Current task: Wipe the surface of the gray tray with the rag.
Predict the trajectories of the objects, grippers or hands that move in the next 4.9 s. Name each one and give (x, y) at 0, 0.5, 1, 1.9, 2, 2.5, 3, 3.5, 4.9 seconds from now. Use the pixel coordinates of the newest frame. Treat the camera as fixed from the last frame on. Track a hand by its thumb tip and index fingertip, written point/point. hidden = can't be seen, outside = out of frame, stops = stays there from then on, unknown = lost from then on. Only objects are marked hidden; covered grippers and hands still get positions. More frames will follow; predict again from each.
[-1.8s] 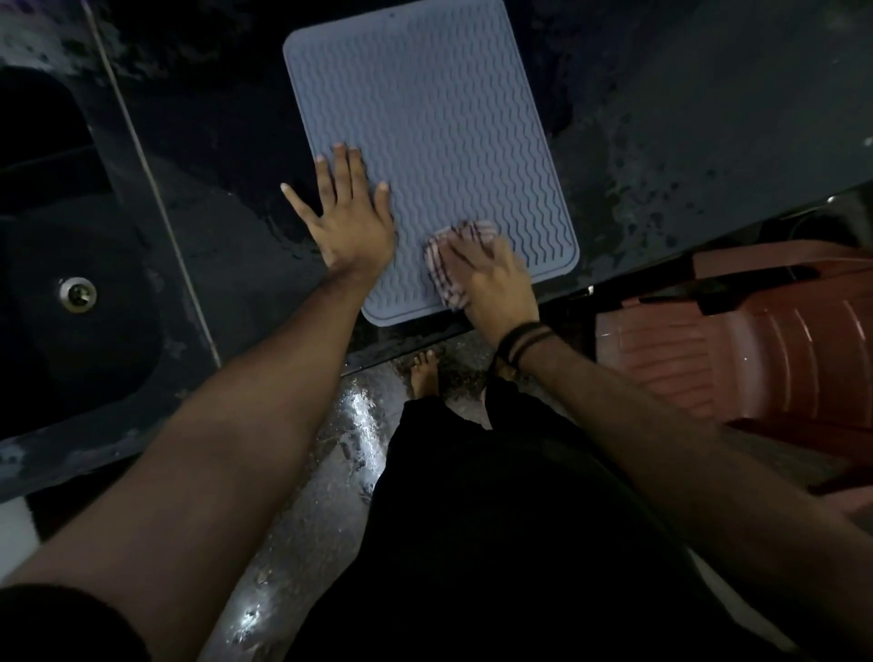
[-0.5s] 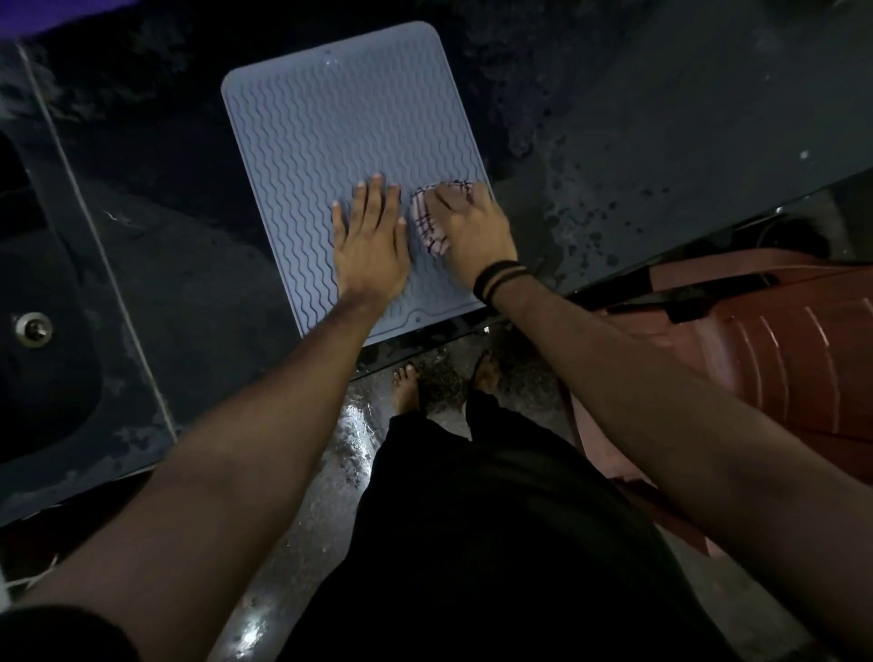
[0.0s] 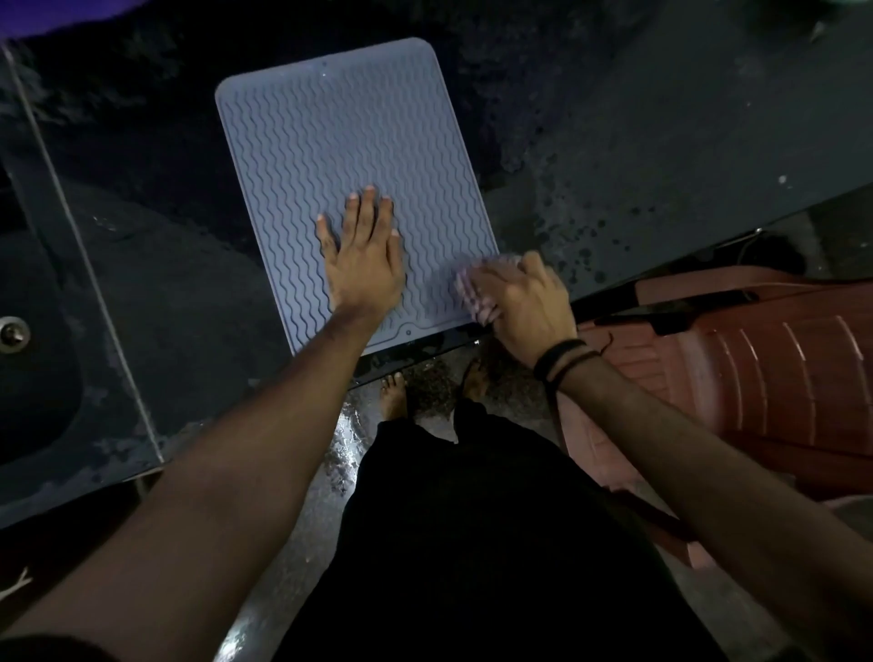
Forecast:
checkered rag: (487, 285) (487, 291) (338, 179) (291, 140) (300, 158) (274, 121) (290, 197) (222, 87) (331, 144)
left hand: (389, 234)/(377, 200) (390, 235)/(378, 200) (270, 211)/(254, 173) (256, 208)/(242, 173) stops
right hand: (496, 300)/(478, 274) (504, 317)/(484, 281) (350, 205)/(343, 168) (302, 166)/(296, 118) (308, 187)/(298, 135) (283, 140)/(271, 113) (300, 215)/(284, 175) (242, 101)/(220, 74) (331, 186)/(327, 128)

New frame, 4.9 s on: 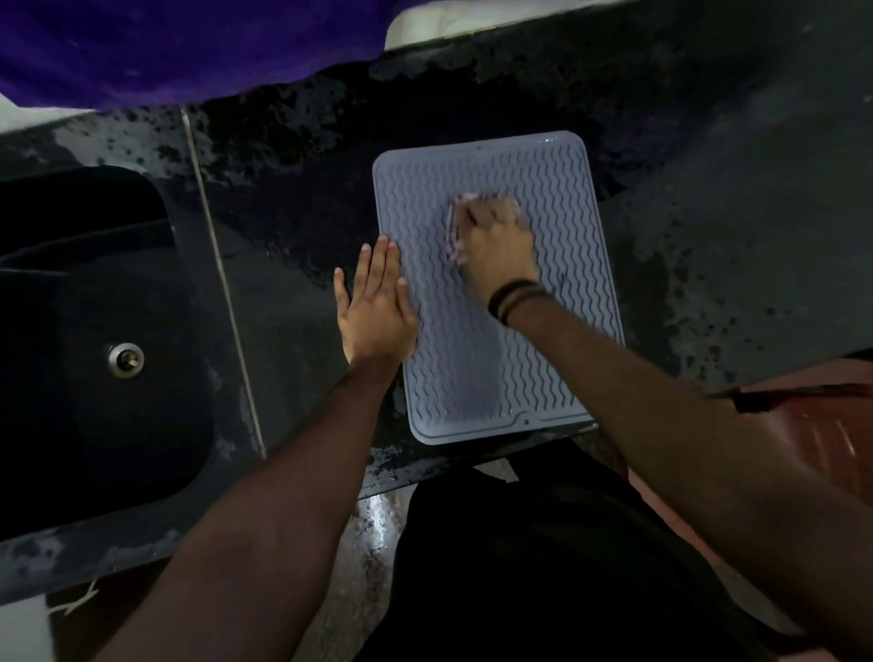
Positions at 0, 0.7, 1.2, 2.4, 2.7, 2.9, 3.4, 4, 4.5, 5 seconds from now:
checkered rag: (473, 224) (457, 265) (497, 177) (528, 158) (515, 159) (408, 181) (469, 163) (499, 170) (533, 320) (531, 246)
left hand: (395, 281)/(384, 245) (396, 281)/(385, 246) (416, 283)/(396, 243) (472, 259)/(441, 208) (471, 257)/(441, 205) (465, 260)/(438, 216) (471, 258)/(441, 206) (473, 255)/(439, 206) (472, 255)/(441, 205) (481, 267)/(442, 205)
right hand: (467, 263)/(471, 208) (458, 293)/(452, 245) (504, 199)/(499, 159) (545, 172)/(532, 146) (528, 168)/(532, 143) (428, 182)/(421, 160) (488, 169)/(472, 143) (522, 174)/(500, 140) (535, 348)/(527, 302) (539, 278)/(536, 230)

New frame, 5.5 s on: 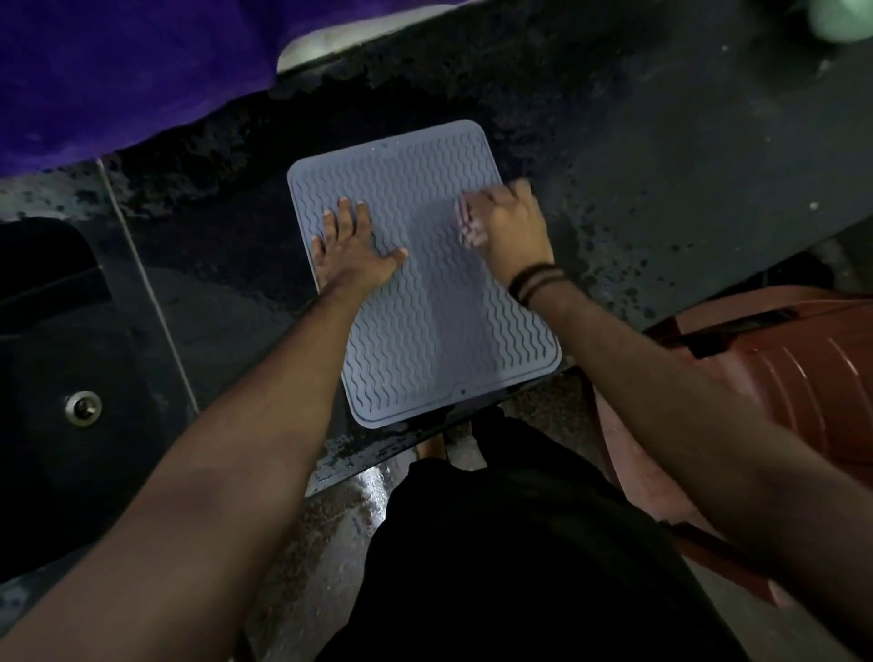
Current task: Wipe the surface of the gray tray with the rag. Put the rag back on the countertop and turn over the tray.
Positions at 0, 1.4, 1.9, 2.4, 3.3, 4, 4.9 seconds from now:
gray ridged silicone tray: (423, 269) (423, 269) (423, 269) (423, 269) (423, 269) (425, 286) (299, 337)
checkered rag: (473, 220) (411, 251) (236, 229) (174, 170) (156, 173) stops
left hand: (404, 252)/(357, 204) (281, 315)/(232, 294) (181, 300)/(129, 287) (169, 267)/(126, 250) (213, 269)/(188, 246) (347, 295)/(335, 299) (191, 385)/(192, 386)
right hand: (489, 230)/(479, 202) (423, 252)/(411, 244) (228, 230)/(226, 221) (154, 154)/(163, 152) (213, 187)/(243, 157) (499, 233)/(503, 237) (366, 277)/(385, 266)

